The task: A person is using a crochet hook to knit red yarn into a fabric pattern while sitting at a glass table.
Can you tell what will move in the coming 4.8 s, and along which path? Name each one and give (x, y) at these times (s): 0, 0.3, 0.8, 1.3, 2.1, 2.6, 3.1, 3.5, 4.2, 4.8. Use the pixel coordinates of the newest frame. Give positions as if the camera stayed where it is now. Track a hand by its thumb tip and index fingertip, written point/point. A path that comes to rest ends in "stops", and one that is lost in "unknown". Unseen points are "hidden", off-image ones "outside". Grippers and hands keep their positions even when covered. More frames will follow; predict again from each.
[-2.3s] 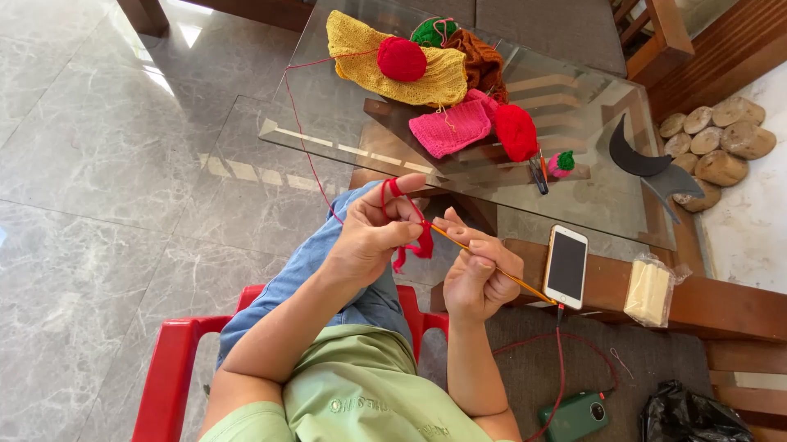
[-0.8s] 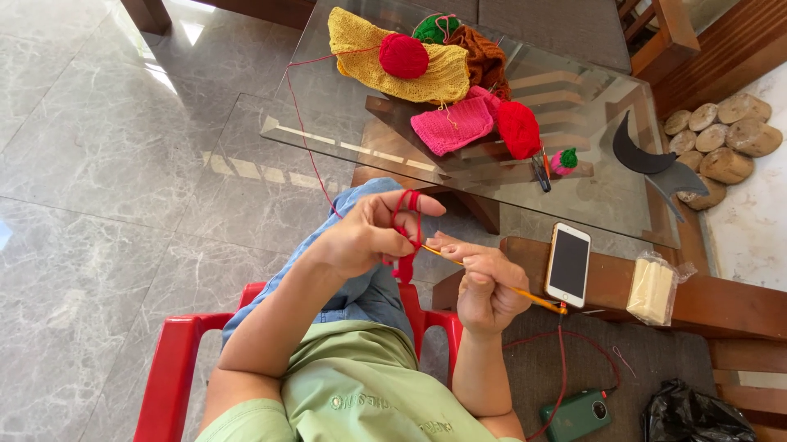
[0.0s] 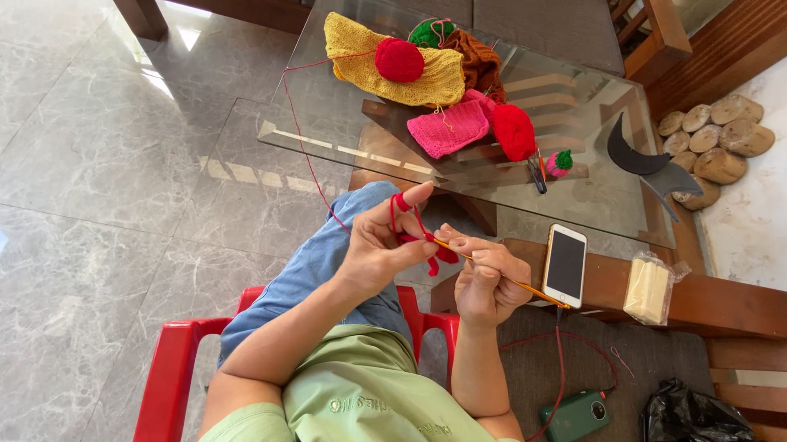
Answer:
orange crochet hook: (498, 271) (501, 269) (497, 275) (491, 265) (468, 254) (483, 257) (498, 269) (499, 251) (478, 231) (477, 230)
red crochet strip in progress: (441, 252) (439, 250) (408, 271) (446, 246) (435, 244) (432, 244) (410, 258) (438, 246) (451, 247) (450, 251)
left hand: (436, 250)/(426, 187) (435, 247)/(420, 183) (409, 254)/(432, 198) (442, 247)/(428, 189) (439, 243)/(408, 169) (430, 241)/(404, 172) (409, 245)/(420, 184) (442, 248)/(426, 190) (455, 255)/(444, 194) (434, 253)/(437, 210)
right hand: (487, 270)/(471, 258) (492, 267)/(479, 255) (487, 272)/(472, 261) (483, 257)/(472, 251) (456, 248)/(451, 235) (480, 255)/(472, 242) (496, 269)/(479, 257) (505, 252)/(486, 242) (496, 233)/(479, 225) (487, 223)/(472, 222)

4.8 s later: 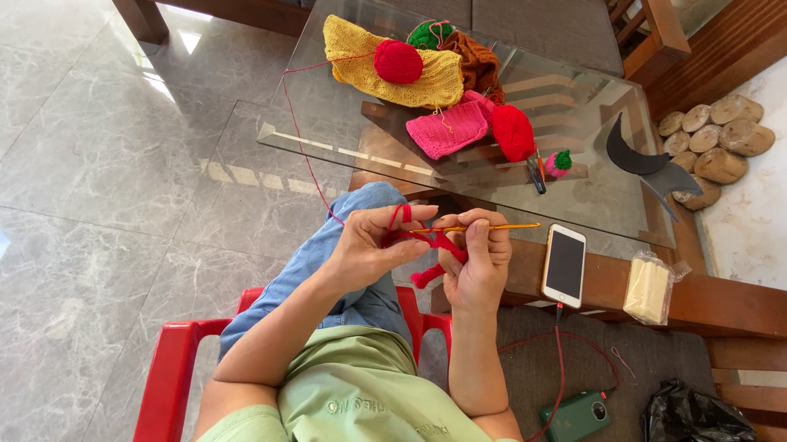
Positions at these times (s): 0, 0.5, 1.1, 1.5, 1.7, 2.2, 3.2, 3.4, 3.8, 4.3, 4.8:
orange crochet hook: (475, 228) (479, 229) (490, 233) (491, 236) (494, 240) (496, 242) (454, 251) (476, 247) (499, 256) (481, 240) (485, 237)
red crochet strip in progress: (448, 249) (445, 253) (439, 260) (438, 259) (439, 259) (441, 260) (433, 224) (446, 233) (440, 252) (438, 250) (462, 256)
left hand: (431, 251)/(434, 208) (431, 261)/(437, 213) (415, 250)/(423, 226) (412, 248)/(424, 225) (415, 245)/(428, 225) (419, 246)/(432, 225) (430, 220)/(420, 179) (436, 230)/(431, 188) (417, 236)/(424, 227) (428, 239)/(423, 227) (419, 233)/(427, 200)
right hand: (485, 222)/(469, 220) (489, 222)/(473, 224) (497, 227)/(482, 229) (496, 232)/(482, 233) (494, 233)/(481, 235) (496, 235)/(482, 237) (448, 245)/(446, 233) (470, 235)/(463, 234) (494, 248)/(476, 246) (486, 237)/(471, 235) (500, 231)/(478, 234)

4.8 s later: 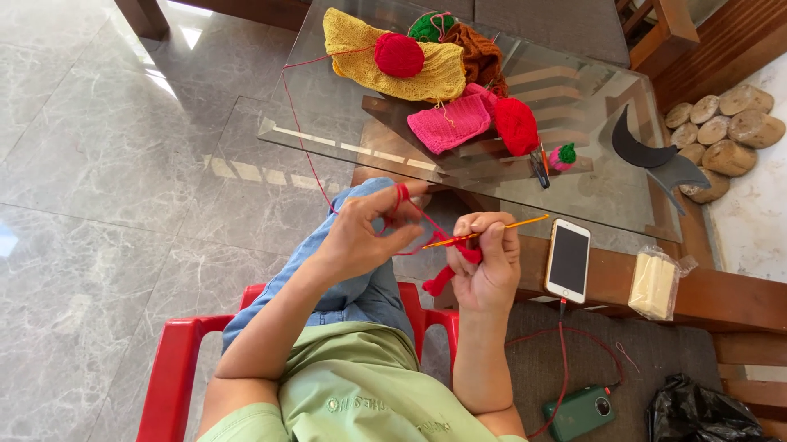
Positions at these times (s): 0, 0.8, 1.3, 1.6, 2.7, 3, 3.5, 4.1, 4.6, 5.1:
orange crochet hook: (486, 232) (468, 253) (457, 247) (470, 240) (498, 241) (506, 256) (490, 233) (492, 244) (503, 254) (501, 270)
red crochet strip in progress: (462, 252) (437, 256) (434, 252) (431, 254) (413, 268) (431, 258) (438, 253) (430, 255) (436, 254) (424, 265)
left hand: (418, 229)/(426, 195) (445, 251)/(382, 133) (435, 237)/(377, 152) (435, 247)/(378, 145) (422, 253)/(418, 173) (430, 246)/(385, 161) (442, 250)/(375, 156) (436, 242)/(371, 145) (438, 249)/(377, 147) (428, 250)/(402, 153)
right hand: (501, 226)/(479, 229) (461, 249)/(453, 244) (438, 235)/(442, 228) (475, 244)/(457, 231) (512, 244)/(489, 243) (509, 255)/(488, 251) (503, 234)/(482, 233) (500, 244)/(483, 239) (505, 257)/(488, 250) (497, 264)/(481, 261)

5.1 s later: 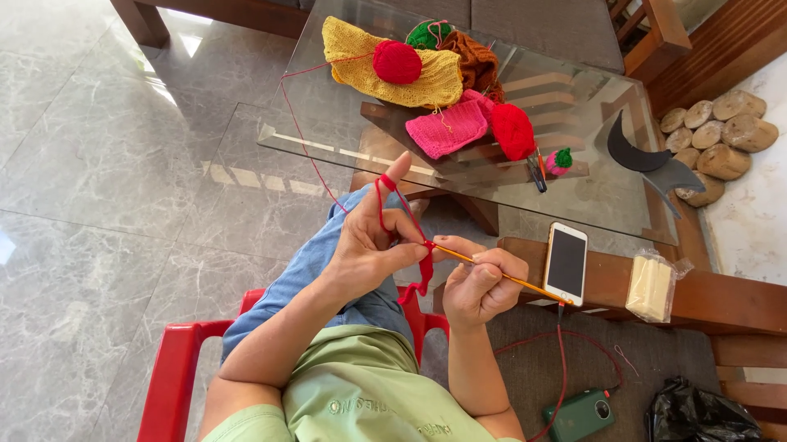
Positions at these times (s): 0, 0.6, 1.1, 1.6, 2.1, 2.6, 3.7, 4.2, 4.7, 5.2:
orange crochet hook: (500, 274) (493, 247) (469, 249) (460, 248) (485, 269) (495, 267) (470, 271) (478, 236) (484, 225) (487, 230)
red crochet strip in progress: (424, 269) (418, 286) (441, 264) (428, 248) (425, 247) (399, 279) (451, 245) (444, 248) stops
left hand: (429, 255)/(402, 159) (422, 275)/(423, 179) (441, 254)/(412, 176) (424, 237)/(392, 164) (423, 241)/(398, 169) (405, 259)/(427, 202) (438, 239)/(432, 197) (428, 249)/(431, 216) (416, 254)/(427, 229) (427, 257)/(434, 230)
right hand: (496, 268)/(480, 265) (504, 249)/(484, 248) (463, 247)/(447, 240) (456, 252)/(442, 233) (479, 266)/(464, 250) (505, 271)/(478, 263) (462, 263)/(463, 248) (493, 236)/(474, 229) (490, 220)/(475, 222) (495, 223)/(477, 227)

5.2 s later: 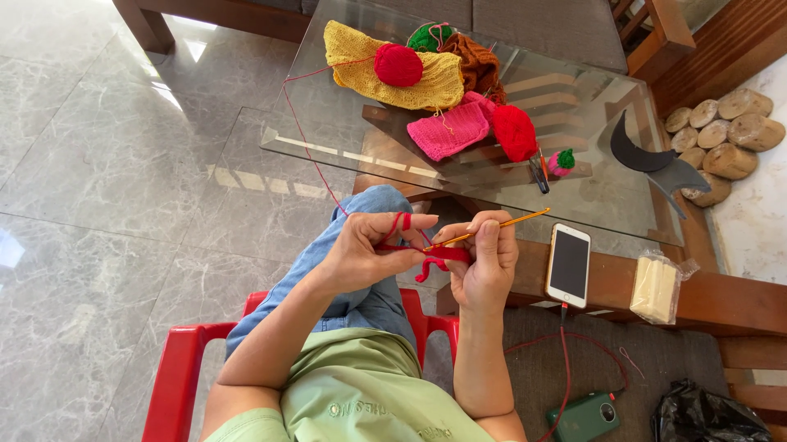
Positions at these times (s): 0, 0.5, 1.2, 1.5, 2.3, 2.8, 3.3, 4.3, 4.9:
orange crochet hook: (487, 230) (486, 231) (469, 250) (458, 250) (488, 233) (466, 234) (483, 231) (453, 263) (499, 274)
red crochet strip in progress: (445, 254) (443, 256) (433, 244) (438, 226) (442, 246) (435, 251) (464, 257) (431, 258) (437, 268)
left hand: (427, 257)/(434, 230) (418, 250)/(430, 234) (412, 232)/(421, 218) (435, 224)/(420, 177) (426, 236)/(425, 206) (433, 249)/(431, 207) (371, 214)/(383, 236) (436, 249)/(387, 163) (436, 256)/(395, 161)
right hand: (495, 222)/(478, 227) (488, 226)/(472, 229) (450, 238)/(441, 235) (449, 242)/(449, 228) (498, 232)/(480, 232) (473, 229)/(454, 230) (500, 225)/(479, 229) (441, 262)/(439, 248) (497, 262)/(477, 261)

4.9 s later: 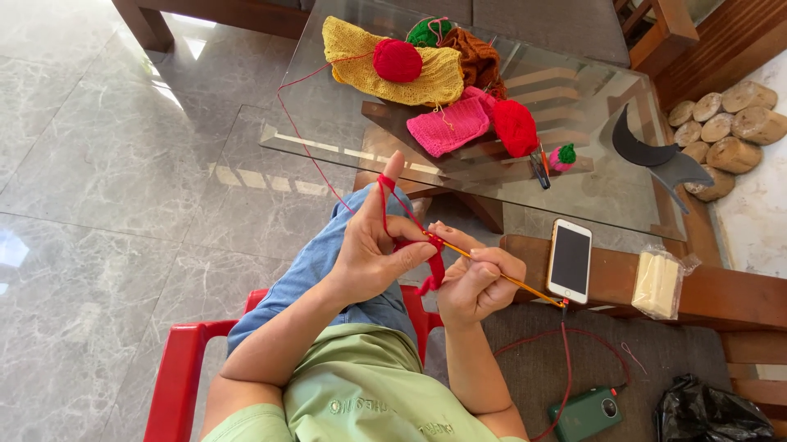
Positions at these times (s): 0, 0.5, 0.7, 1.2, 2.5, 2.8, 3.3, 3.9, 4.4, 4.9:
orange crochet hook: (498, 270) (507, 260) (499, 251) (470, 251) (486, 269) (494, 267) (469, 248) (492, 253) (478, 243) (456, 263)
red crochet strip in progress: (435, 265) (418, 279) (413, 286) (440, 267) (417, 253) (390, 283) (439, 242) (464, 244) (442, 240) (432, 248)
left hand: (435, 253)/(393, 158) (424, 261)/(424, 188) (420, 269)/(426, 192) (438, 257)/(412, 185) (418, 242)/(403, 181) (405, 258)/(418, 200) (435, 239)/(411, 196) (433, 246)/(431, 203) (414, 240)/(423, 188) (428, 229)/(414, 186)
right hand: (496, 259)/(476, 258) (512, 259)/(488, 261) (510, 251)/(487, 253) (469, 248)/(452, 243) (486, 270)/(468, 255) (501, 271)/(476, 262) (474, 252)/(452, 243) (504, 250)/(486, 246) (483, 242)/(467, 231) (443, 255)/(442, 242)

